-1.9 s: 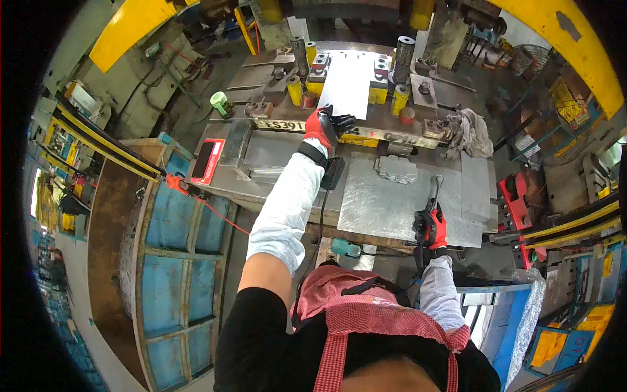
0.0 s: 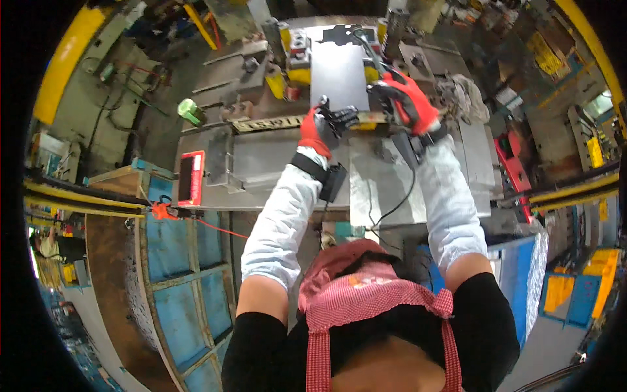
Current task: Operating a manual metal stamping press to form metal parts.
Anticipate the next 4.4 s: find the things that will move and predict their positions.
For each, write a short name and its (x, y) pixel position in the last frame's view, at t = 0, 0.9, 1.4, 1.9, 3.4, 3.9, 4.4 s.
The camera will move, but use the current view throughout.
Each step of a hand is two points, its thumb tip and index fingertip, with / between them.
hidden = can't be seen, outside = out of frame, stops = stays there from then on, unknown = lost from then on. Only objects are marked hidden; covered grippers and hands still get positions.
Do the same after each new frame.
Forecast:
metal pickup tool: (373, 57) (445, 178) (445, 178) (445, 174) (444, 155) (363, 50) (420, 168)
rectangular steel sheet: (339, 71) (335, 55) stops
stamped metal part: (341, 35) (397, 148) (397, 148) (397, 148) (397, 148) hidden hidden
stamped metal part: hidden hidden hidden hidden hidden (338, 41) (396, 147)
left hand: (318, 100)/(335, 103) (305, 100)/(319, 105) (309, 215)/(303, 197) (311, 210)/(304, 193) (310, 213)/(304, 195) (336, 150)/(333, 146) (330, 77)/(335, 77)
right hand: (377, 90)/(374, 81) (440, 194)/(438, 187) (437, 193)/(437, 186) (437, 192)/(437, 187) (434, 180)/(438, 160) (367, 67)/(361, 63) (424, 192)/(422, 177)

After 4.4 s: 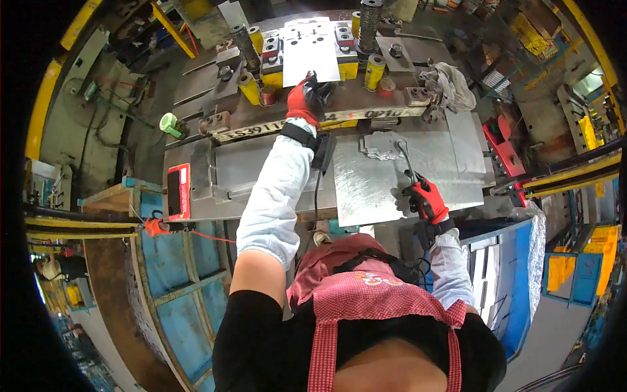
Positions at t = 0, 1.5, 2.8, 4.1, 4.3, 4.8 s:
metal pickup tool: (409, 165) (355, 66) (436, 174) (434, 174) (436, 173) (331, 44)
rectangular steel sheet: (310, 53) (311, 67) (317, 66) (313, 69) stops
left hand: (310, 76)/(316, 76) (299, 101)/(319, 98) (291, 96)/(299, 93) (293, 99)/(304, 97) (293, 98)/(306, 96) (300, 100)/(317, 100)
right hand: (414, 188)/(412, 173) (361, 96)/(359, 78) (429, 193)/(436, 179) (427, 195)/(434, 180) (429, 195)/(436, 181) (342, 70)/(339, 70)

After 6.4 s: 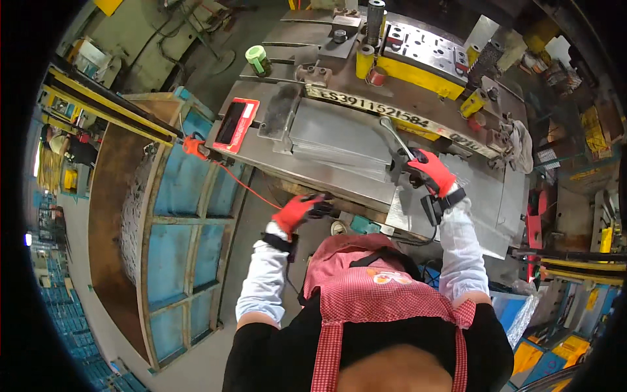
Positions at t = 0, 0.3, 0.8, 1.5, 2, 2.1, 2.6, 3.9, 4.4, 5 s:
metal pickup tool: (402, 144) (397, 153) (403, 152) (460, 177) (446, 140) (449, 141) (474, 184) (479, 202) (479, 200) (488, 202)
rectangular steel sheet: (341, 130) (341, 130) (341, 137) (434, 99) (429, 70) (431, 74) (425, 76) stops
left hand: (304, 196)/(317, 195) (334, 151)/(353, 159) (332, 150)/(352, 157) (407, 88)/(412, 91) (393, 91)/(402, 88) (399, 98)/(408, 96) (400, 87)/(409, 89) (399, 84)/(405, 84) (392, 85)/(401, 87) (398, 85)/(405, 86)
right hand: (409, 167)/(406, 159) (406, 180)/(400, 170) (409, 179)/(404, 171) (458, 218)/(458, 191) (450, 176)/(446, 158) (453, 175)/(449, 158) (469, 205)/(470, 191) (470, 213)/(468, 211) (471, 212)/(470, 211) (473, 214)/(479, 203)

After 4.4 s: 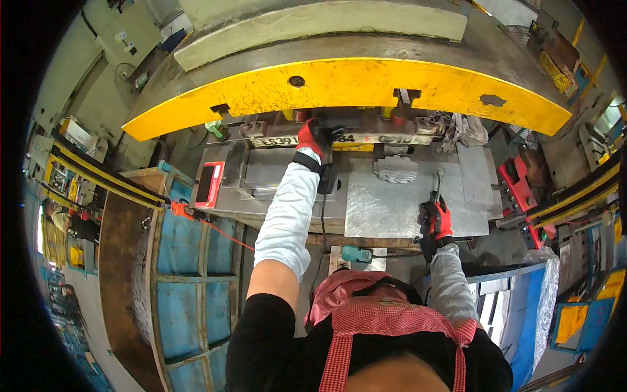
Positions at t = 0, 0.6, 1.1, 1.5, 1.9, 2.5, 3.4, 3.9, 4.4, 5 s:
metal pickup tool: (438, 188) (444, 186) (359, 81) (422, 171) (426, 187) (435, 194) (434, 193) (434, 192) (436, 197) (359, 77)
rectangular steel sheet: (339, 94) (339, 96) (345, 91) (336, 96) (337, 82) stops
stamped metal part: hidden hidden (348, 68) (404, 142) (397, 168) (397, 168) (397, 168) (397, 168) (397, 168) hidden
left hand: (318, 114)/(328, 114) (321, 112)/(329, 111) (325, 114)/(337, 115) (321, 115)/(338, 120) (324, 96)/(335, 96) (310, 205)/(304, 194) (311, 223)/(305, 210) stops
right hand: (433, 203)/(433, 202) (431, 203)/(436, 190) (357, 96)/(354, 93) (417, 192)/(418, 178) (419, 208)/(420, 198) (428, 210)/(428, 201) (426, 210)/(427, 200) (426, 210)/(426, 200) (427, 215)/(430, 205) (360, 93)/(358, 99)

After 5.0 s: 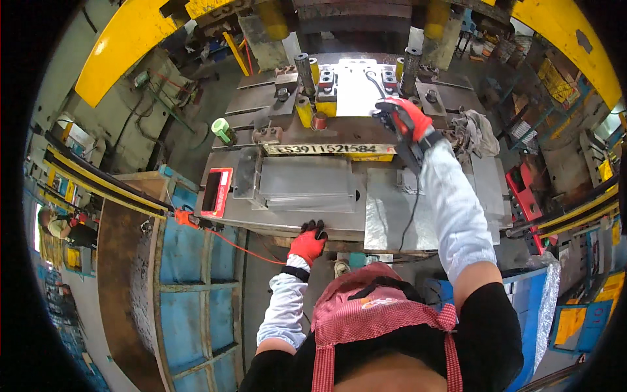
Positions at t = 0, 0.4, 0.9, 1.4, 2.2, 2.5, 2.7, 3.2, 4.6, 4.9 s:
metal pickup tool: (379, 88) (418, 130) (444, 189) (386, 205) (377, 101) (424, 147) (451, 199) (449, 207) stops
rectangular steel sheet: (359, 88) (359, 88) (345, 92) (357, 196) (356, 100) stops
stamped metal part: (359, 76) (392, 103) (411, 179) stops
left hand: (324, 235)/(319, 222) (346, 147)/(352, 144) (337, 130)/(337, 129) (326, 156)/(334, 149) (339, 131)/(358, 133) (336, 131)/(355, 134) (335, 128)/(355, 132) (333, 130)/(347, 130) stops
right hand: (381, 106)/(378, 111) (421, 164)/(418, 153) (438, 215)/(442, 200) (415, 239)/(410, 205) (387, 126)/(378, 116) (424, 173)/(424, 157) (446, 218)/(444, 212) (444, 223)/(442, 220) stops

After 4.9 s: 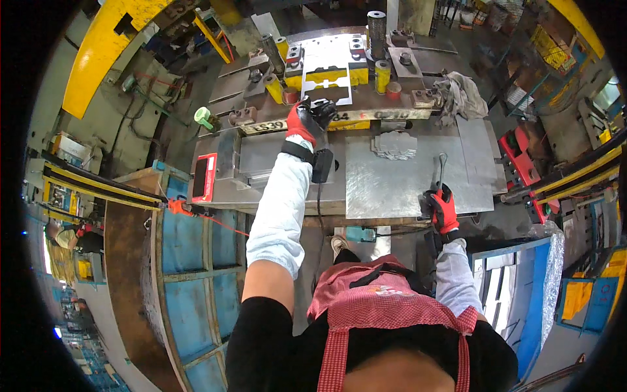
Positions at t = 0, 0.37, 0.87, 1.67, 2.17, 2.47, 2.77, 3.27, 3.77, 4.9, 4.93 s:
metal pickup tool: (441, 172) (368, 71) (394, 84) (408, 155) (338, 144) (333, 140) (331, 138) (339, 157) (377, 152) (414, 141) (420, 148)
rectangular steel sheet: (326, 70) (327, 70) (327, 75) (222, 266) hidden hidden hidden hidden hidden hidden hidden
rectangular steel sheet: (269, 154) (269, 154) (269, 154) (269, 154) (269, 154) (269, 154) (269, 154) (278, 160) (317, 102) (325, 73) (325, 73)
stamped metal part: hidden (324, 51) (364, 57) (393, 145) stops
left hand: (305, 97)/(323, 99) (306, 101)/(325, 101) (311, 103)/(328, 103) (204, 311)/(204, 303) (251, 237)/(261, 231) (286, 191)/(303, 188) (287, 166)/(309, 166) (283, 171)/(298, 171) (303, 118)/(309, 114) (317, 101)/(334, 101) (318, 100)/(334, 99)
right hand: (432, 193)/(434, 186) (374, 101)/(374, 87) (399, 117)/(398, 102) (411, 176)/(407, 172) (354, 161)/(351, 157) (351, 159)/(347, 154) (351, 157)/(342, 149) (358, 175)/(357, 173) (393, 196)/(383, 171) (417, 164)/(413, 155) (421, 170)/(418, 161)

